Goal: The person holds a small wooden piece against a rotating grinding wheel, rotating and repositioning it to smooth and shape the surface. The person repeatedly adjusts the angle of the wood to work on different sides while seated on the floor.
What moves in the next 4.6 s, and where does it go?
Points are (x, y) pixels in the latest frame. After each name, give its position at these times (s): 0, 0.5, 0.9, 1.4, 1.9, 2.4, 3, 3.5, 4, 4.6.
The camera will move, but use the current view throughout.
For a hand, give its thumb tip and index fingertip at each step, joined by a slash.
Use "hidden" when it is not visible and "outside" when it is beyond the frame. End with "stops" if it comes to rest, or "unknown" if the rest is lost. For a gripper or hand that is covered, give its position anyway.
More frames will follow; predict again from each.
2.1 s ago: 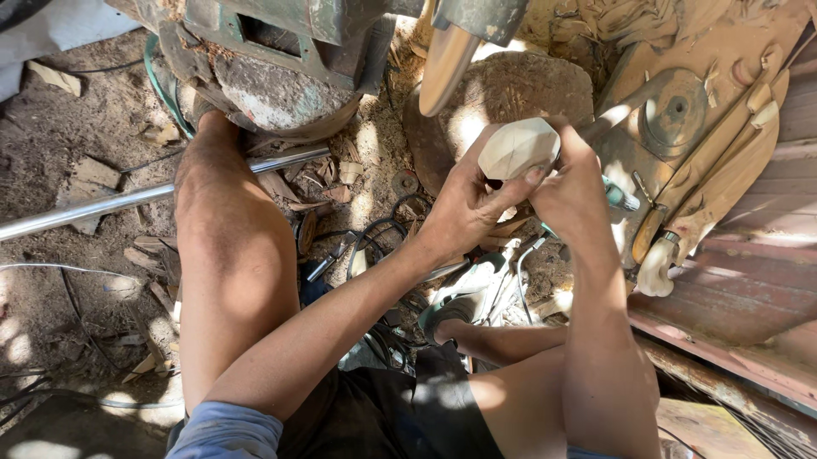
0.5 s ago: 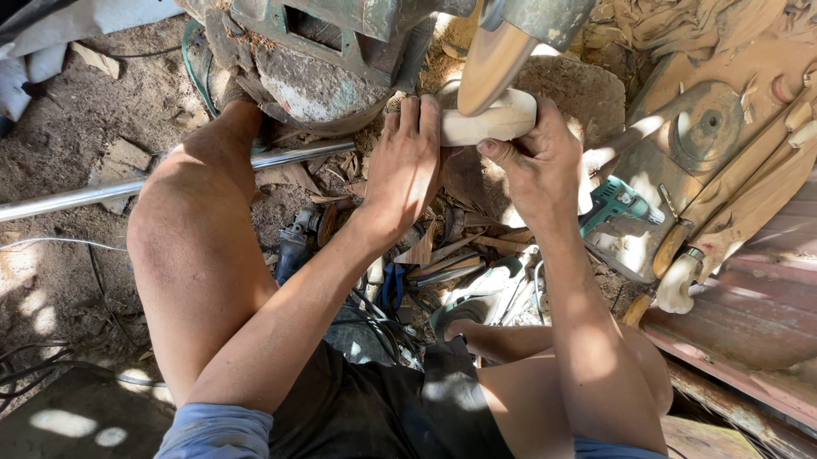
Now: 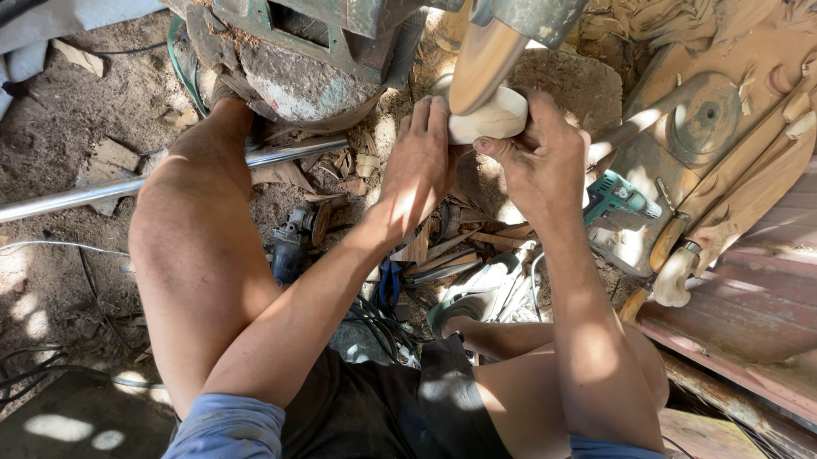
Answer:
curved pale wooden handle: (480, 120) (495, 117) (505, 116) (515, 110) (500, 113) (474, 146) (466, 134) (457, 131) (458, 135) (478, 134)
left hand: (464, 147)/(444, 102) (487, 149)/(492, 124) (536, 152)/(544, 142) (561, 154)/(561, 139) (482, 145)/(474, 110) (451, 188)/(436, 160) (435, 170)/(438, 163) (428, 144)/(413, 159) (424, 146)/(422, 173) (461, 172)/(445, 156)
right hand: (477, 139)/(501, 93) (483, 135)/(514, 84) (498, 137)/(521, 81) (510, 121)/(528, 70) (492, 131)/(509, 79) (508, 150)/(505, 117) (496, 146)/(493, 108) (485, 139)/(487, 102) (486, 138)/(485, 109) (509, 115)/(497, 90)

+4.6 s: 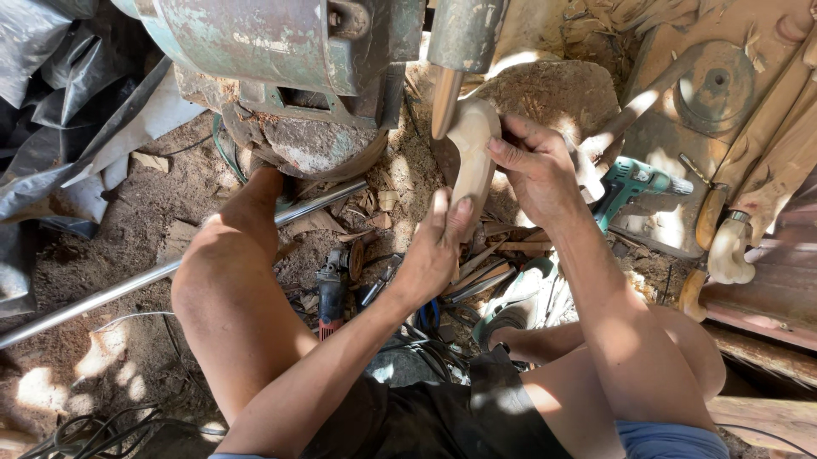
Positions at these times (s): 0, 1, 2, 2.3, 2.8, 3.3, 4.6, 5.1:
curved pale wooden handle: (474, 163) (523, 149) (529, 148) (525, 147) (528, 127) (526, 96) (488, 110) (486, 111)
left hand: (463, 200)/(451, 187) (564, 197)/(529, 153) (495, 159)/(497, 147) (492, 151)/(493, 142) (492, 140)/(496, 136) (496, 135)/(500, 136) (504, 134)/(506, 140) (504, 135)/(507, 143)
right hand: (495, 143)/(483, 122) (528, 140)/(519, 112) (561, 173)/(555, 157) (556, 167)/(546, 155) (563, 139)/(552, 131) (565, 89)/(561, 84) (512, 47)/(506, 39) (504, 48)/(495, 41)

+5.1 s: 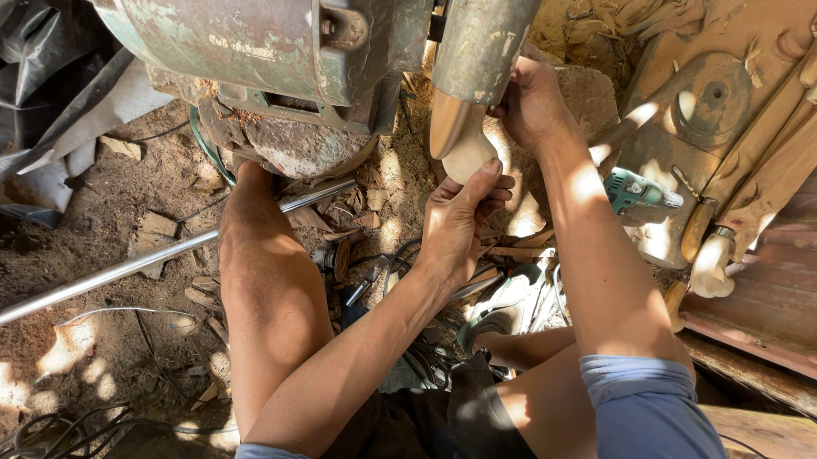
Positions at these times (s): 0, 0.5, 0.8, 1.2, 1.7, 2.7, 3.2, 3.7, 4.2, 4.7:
curved pale wooden handle: (476, 138) (541, 199) (522, 275) (488, 301) (480, 300) (465, 157) (477, 156) (488, 148) (575, 156) (490, 142)
left hand: (493, 169)/(496, 174) (511, 224)/(514, 188) (513, 265)/(526, 247) (469, 284)/(497, 271) (463, 270)/(484, 264) (457, 179)/(429, 160) (487, 181)/(463, 150) (546, 196)/(536, 162) (582, 216)/(586, 191) (521, 172)/(511, 144)
right hand: (499, 70)/(489, 62) (586, 229)/(584, 209) (500, 324)/(516, 275) (527, 327)/(520, 295) (526, 319)/(507, 239) (467, 190)/(497, 140) (459, 179)/(481, 128) (468, 180)/(481, 127) (487, 164)/(480, 126) (463, 169)/(478, 112)

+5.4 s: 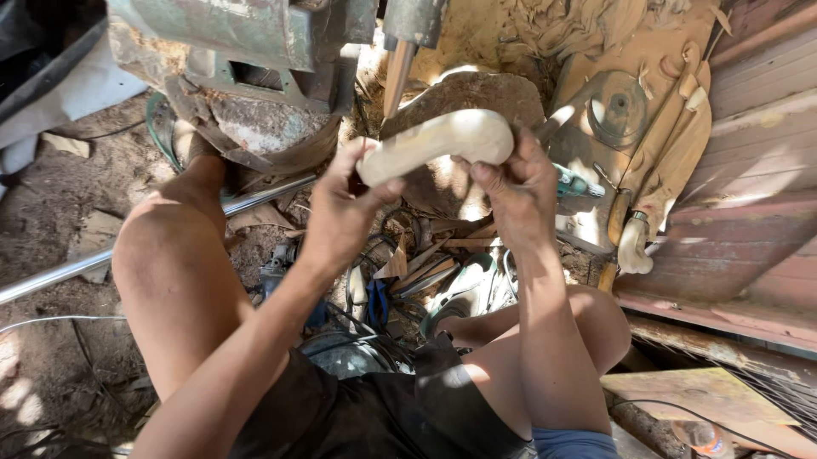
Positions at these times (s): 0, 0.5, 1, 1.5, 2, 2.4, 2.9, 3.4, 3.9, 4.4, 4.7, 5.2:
curved pale wooden handle: (437, 138) (436, 197) (470, 254) (491, 217) (491, 201) (470, 195) (443, 155) (419, 126) (405, 120) stops
left hand: (396, 185)/(385, 152) (378, 182)/(373, 127) (451, 218)/(450, 145) (424, 304)/(428, 256) (407, 260)/(410, 216) (420, 261)/(408, 209) (417, 224)/(393, 168) (379, 170)/(376, 152) (380, 153)/(376, 142) stops
right hand: (471, 165)/(480, 123) (451, 291)/(455, 220) (523, 320)/(462, 250) (495, 264)/(478, 206) (485, 230)/(490, 178) (478, 214)/(471, 160) (452, 177)/(449, 132) (422, 150)/(430, 109) (410, 127)/(414, 93) (411, 123)/(412, 95) stops

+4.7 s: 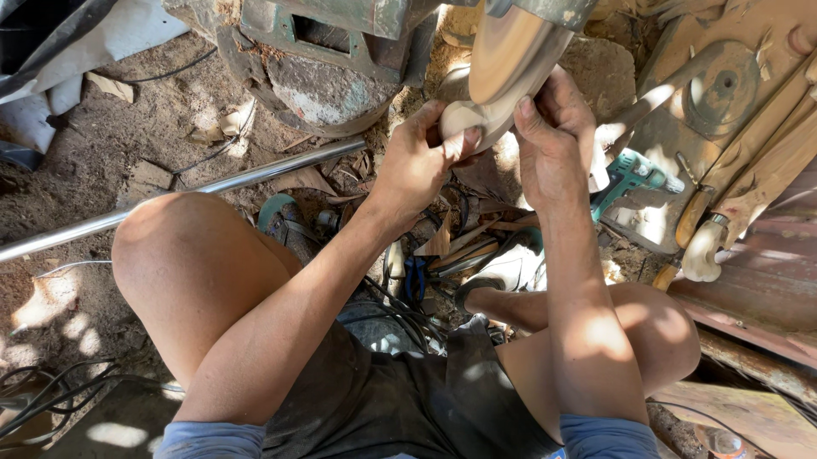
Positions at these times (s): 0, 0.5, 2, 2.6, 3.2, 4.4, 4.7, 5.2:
curved pale wooden handle: (511, 96) (513, 97) (517, 102) (503, 153) (507, 117) (465, 121) stops
left hand: (482, 132)/(469, 115) (481, 133)/(469, 114) (468, 147)/(459, 114) (474, 183)/(458, 168) (468, 148)/(453, 123) (417, 125)/(411, 109) (414, 117)/(409, 97) (422, 111)/(407, 79)
right hand: (521, 100)/(523, 66) (523, 101)/(521, 70) (524, 137)/(537, 88) (508, 164)/(535, 107) (524, 127)/(561, 69) (480, 129)/(525, 82) (475, 132)/(523, 88) (486, 137)/(522, 102)

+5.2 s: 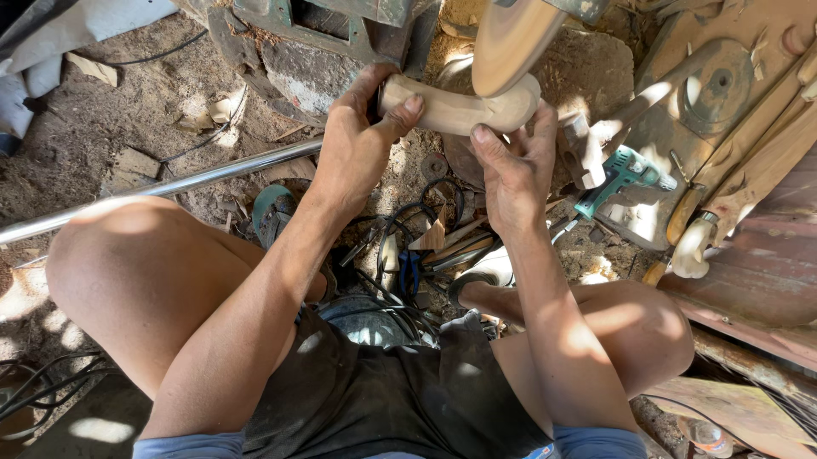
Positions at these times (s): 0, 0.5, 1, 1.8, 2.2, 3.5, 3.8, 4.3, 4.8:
curved pale wooden handle: (462, 111) (464, 109) (461, 107) (458, 100) stops
left hand: (417, 102)/(402, 69) (419, 90)/(404, 61) (418, 82)/(404, 50) (419, 69)/(411, 39) (417, 65)/(409, 32) (422, 64)/(413, 30) (418, 56)/(396, 18) (421, 60)/(410, 27) (416, 57)/(408, 30)

